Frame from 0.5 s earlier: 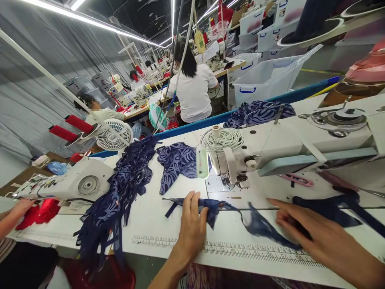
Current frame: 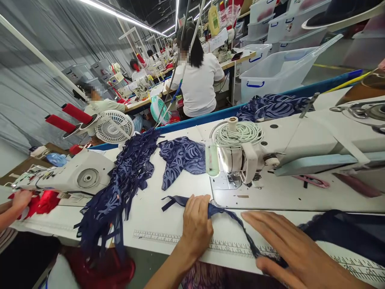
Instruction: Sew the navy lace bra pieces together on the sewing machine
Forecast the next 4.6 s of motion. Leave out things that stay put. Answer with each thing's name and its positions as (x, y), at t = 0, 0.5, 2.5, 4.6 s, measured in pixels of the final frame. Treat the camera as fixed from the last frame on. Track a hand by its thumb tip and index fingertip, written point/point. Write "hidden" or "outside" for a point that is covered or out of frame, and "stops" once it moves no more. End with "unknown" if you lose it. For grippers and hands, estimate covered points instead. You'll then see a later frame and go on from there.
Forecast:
long navy bra band with straps: (250, 239) (271, 234) (249, 209) (292, 217)
navy patterned lace bra cup piece: (179, 158) (179, 158) (183, 157) (226, 233)
left hand: (202, 219)/(212, 197) (210, 196)/(210, 203) (180, 154)/(177, 154) unknown
right hand: (256, 259)/(244, 218) (322, 210)/(305, 192) (227, 225)/(237, 233) (232, 235)/(231, 229)

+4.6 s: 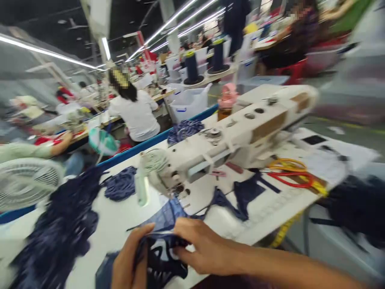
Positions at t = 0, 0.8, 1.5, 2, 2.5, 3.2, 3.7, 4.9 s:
long navy bra band with straps: (206, 209) (207, 212) (197, 219) (195, 232) (194, 233) (191, 219) (192, 215) (196, 211)
navy patterned lace bra cup piece: (153, 258) (158, 261) (159, 259) (150, 261) (149, 261) (149, 247) (149, 246) (146, 241)
right hand: (173, 252)/(172, 247) (194, 231)/(187, 235) (194, 219)/(181, 222) (190, 207)/(176, 205) (187, 200)/(181, 206) (193, 200)/(194, 209) (192, 191)/(189, 194) (191, 224)/(187, 224)

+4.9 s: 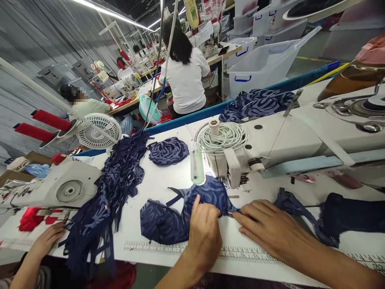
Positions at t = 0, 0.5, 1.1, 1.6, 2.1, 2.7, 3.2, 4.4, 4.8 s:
long navy bra band with straps: (259, 213) (260, 209) (257, 204) (246, 197) (244, 220) (246, 228) (243, 225) (237, 221) (235, 226)
navy patterned lace bra cup piece: (186, 213) (188, 210) (186, 207) (184, 202) (179, 199) (187, 205) (187, 205) (187, 203) (191, 201)
left hand: (208, 216)/(221, 215) (223, 204)/(230, 202) (222, 200)/(228, 195) (213, 189)/(222, 186) (207, 192)/(220, 188) (221, 197)/(226, 195) (214, 191)/(221, 186) (216, 193)/(222, 185) (217, 197)/(224, 193)
right hand: (244, 222)/(236, 218) (239, 223)/(234, 219) (241, 217)/(231, 207) (253, 210)/(243, 195) unknown

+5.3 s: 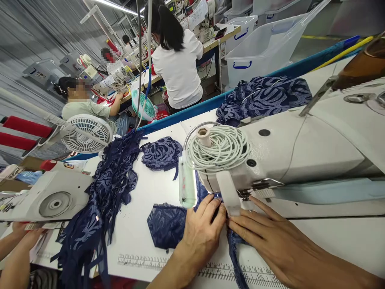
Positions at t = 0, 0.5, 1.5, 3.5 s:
long navy bra band with straps: (233, 241) (224, 236) (222, 240) (164, 229)
navy patterned lace bra cup piece: (185, 214) (183, 211) (182, 208) (185, 191)
left hand: (217, 213)/(226, 204) (214, 202)/(221, 195) (210, 204)/(220, 196) (209, 203)/(220, 201)
right hand: (251, 240)/(226, 226) (251, 225)/(220, 209) (252, 229)/(223, 217) (236, 208)/(232, 214)

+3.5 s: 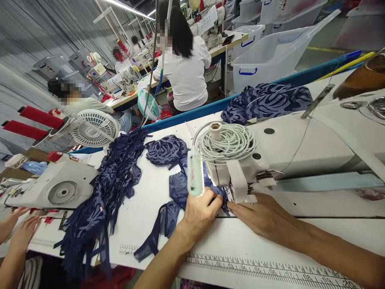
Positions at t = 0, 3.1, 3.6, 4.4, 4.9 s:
long navy bra band with straps: (168, 221) (166, 211) (165, 212) (164, 212) (163, 214)
navy patterned lace bra cup piece: (189, 187) (183, 182) stops
left hand: (212, 199)/(222, 198) (219, 192)/(219, 194) stops

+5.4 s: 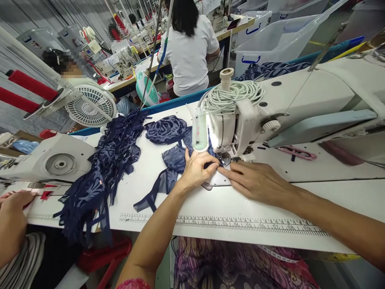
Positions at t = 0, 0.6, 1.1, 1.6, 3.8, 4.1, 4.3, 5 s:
long navy bra band with straps: (164, 183) (164, 183) (164, 184) (162, 180) (165, 180) (165, 178) (165, 178) (158, 226)
navy patterned lace bra cup piece: (182, 154) (184, 155) (185, 155) (184, 151) (183, 150) (182, 150) (182, 150) (186, 174)
left hand: (216, 162)/(219, 165) (217, 165)/(220, 167) (217, 167)/(220, 169) (211, 170)/(221, 167) (204, 168)/(217, 161) (208, 167)/(218, 162) (210, 163)/(217, 161) (187, 171)/(185, 178)
right hand: (231, 175)/(224, 173) (235, 173)/(224, 169) (236, 172)/(224, 170) (235, 172)/(224, 168) (255, 162)/(250, 169) unknown

